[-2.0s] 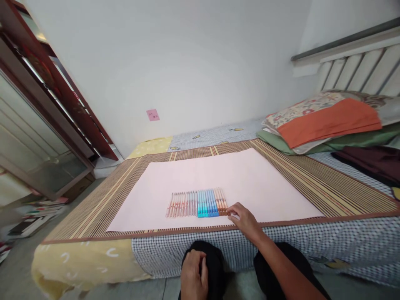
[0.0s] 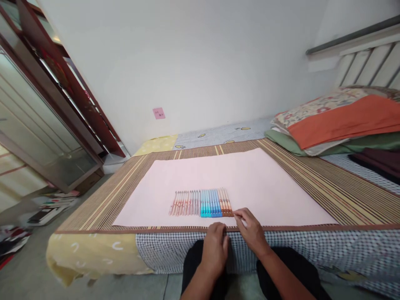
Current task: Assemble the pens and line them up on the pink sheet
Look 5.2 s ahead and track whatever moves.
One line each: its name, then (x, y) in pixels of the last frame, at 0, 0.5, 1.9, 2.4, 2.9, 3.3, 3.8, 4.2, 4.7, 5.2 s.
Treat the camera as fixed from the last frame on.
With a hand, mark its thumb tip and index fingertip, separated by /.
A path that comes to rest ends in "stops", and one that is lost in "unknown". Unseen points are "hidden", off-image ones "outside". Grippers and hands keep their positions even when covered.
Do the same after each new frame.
left hand: (225, 236)/(229, 227) (205, 243)/(202, 225) (166, 225)/(167, 220) (175, 200)/(173, 201) (173, 203)/(173, 203) (175, 202)/(173, 203) (175, 201)/(173, 201) stops
right hand: (237, 216)/(233, 215) (270, 249)/(266, 247) (249, 260)/(245, 254) (248, 254)/(245, 251) stops

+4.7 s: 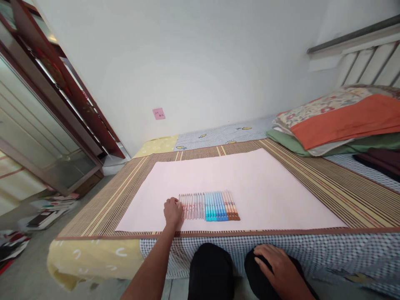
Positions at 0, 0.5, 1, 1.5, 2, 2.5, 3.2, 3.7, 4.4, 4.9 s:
left hand: (178, 203)/(178, 202) (179, 202)/(176, 201) (180, 202)/(176, 201) (181, 200)/(176, 197) (193, 207)/(189, 197) (200, 210)/(196, 198) (171, 216)/(171, 212) (172, 216)/(172, 214) (234, 284)/(235, 262) unknown
right hand: (257, 258)/(254, 256) (257, 257)/(254, 256) (258, 258)/(255, 256) (257, 258)/(254, 256) (258, 258)/(254, 256) (258, 257)/(255, 256) (257, 258)/(254, 256) (258, 257)/(254, 256) (255, 274)/(253, 271) unknown

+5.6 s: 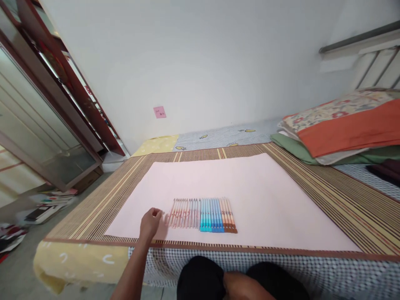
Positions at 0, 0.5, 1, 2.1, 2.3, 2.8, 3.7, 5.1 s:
pink patterned pen (barrel): (171, 212) (171, 212) (170, 210) (212, 174) (213, 181) (210, 181) (225, 180) (229, 179)
translucent pink pen grip section: hidden hidden hidden (200, 176) (201, 181) (200, 181) (213, 183) (212, 186)
left hand: (161, 211)/(160, 215) (168, 212)/(167, 212) (168, 212)/(167, 215) (207, 175)/(205, 174) (210, 181)/(208, 179) (212, 181)/(209, 180) (216, 183)/(215, 182) (209, 180)/(216, 187)
right hand: outside outside/(222, 295) outside/(224, 292) unknown

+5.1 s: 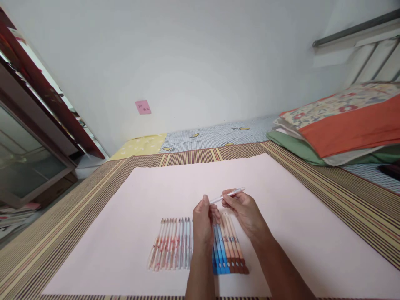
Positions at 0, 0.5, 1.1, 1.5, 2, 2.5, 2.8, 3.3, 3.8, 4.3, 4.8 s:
pink patterned pen (barrel): (233, 193) (234, 194) (233, 193) (238, 190) (243, 191) (213, 213) (218, 223) (233, 233) (232, 232) (225, 226) (229, 229)
thin white pen refill: hidden hidden hidden hidden (218, 193) (205, 190) (207, 191) (235, 191) (240, 188) (219, 201) (223, 210)
translucent pink pen grip section: (209, 204) (210, 202) (210, 202) (212, 204) (209, 203) (200, 200) (203, 201) (222, 202) (220, 200) (214, 198) (223, 204)
left hand: (206, 195)/(215, 205) (207, 195)/(214, 202) (216, 200)/(214, 201) (213, 198)/(216, 205) (208, 197)/(215, 203) (196, 197)/(201, 199) (200, 196)/(206, 200) (220, 199)/(226, 204) (217, 198)/(222, 203) (212, 197)/(215, 197) (221, 199)/(224, 206)
right hand: (224, 195)/(224, 193) (224, 194)/(224, 193) (225, 196)/(228, 191) (235, 186)/(232, 188) (243, 186)/(245, 187) (209, 212)/(218, 211) (215, 204)/(218, 203) (241, 184)/(244, 187) (249, 182)/(252, 184) (224, 201)/(227, 202) (225, 200)/(225, 200)

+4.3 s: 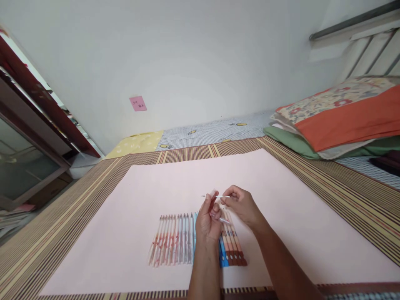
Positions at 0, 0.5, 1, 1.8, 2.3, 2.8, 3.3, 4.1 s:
pink patterned pen (barrel): (224, 221) (227, 224) (220, 219) (215, 216) (217, 217) (217, 217) (215, 217) (212, 213)
thin white pen refill: (217, 197) (222, 205) (213, 203) (208, 200) (209, 201) (209, 200) (207, 200) (217, 177)
translucent pink pen grip section: (212, 194) (221, 199) (223, 198) (216, 175) stops
left hand: (210, 193)/(213, 193) (219, 195)/(222, 202) (213, 194)/(214, 195) (205, 195)/(207, 193) (206, 196)/(209, 193) (205, 196)/(208, 194) (205, 194)/(207, 194) (201, 198)/(201, 198)
right hand: (222, 197)/(225, 197) (223, 195)/(223, 196) (232, 197)/(227, 198) (222, 174)/(219, 175) (222, 175)/(218, 175) (222, 175)/(218, 175) (221, 184)/(221, 186) (225, 177)/(223, 180)

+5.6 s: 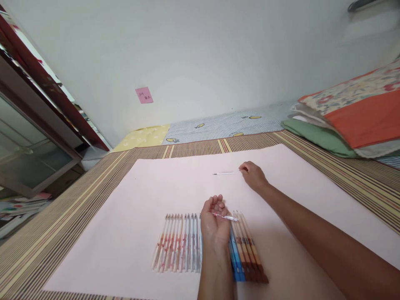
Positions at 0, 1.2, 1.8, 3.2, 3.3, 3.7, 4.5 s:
pink patterned pen (barrel): (226, 217) (224, 215) (235, 180) (229, 174) (229, 174) (229, 174) (226, 172)
left hand: (214, 197)/(215, 198) (209, 196)/(211, 197) (200, 194)/(205, 190) (207, 196)/(212, 192) (208, 196)/(213, 193) (210, 196)/(214, 193) (211, 197)/(216, 194)
right hand: (243, 171)/(239, 171) (228, 197)/(229, 199) (238, 180)/(237, 183) (234, 173)/(232, 172) (235, 172)/(234, 171) (236, 172)/(235, 172) (224, 172)/(223, 171)

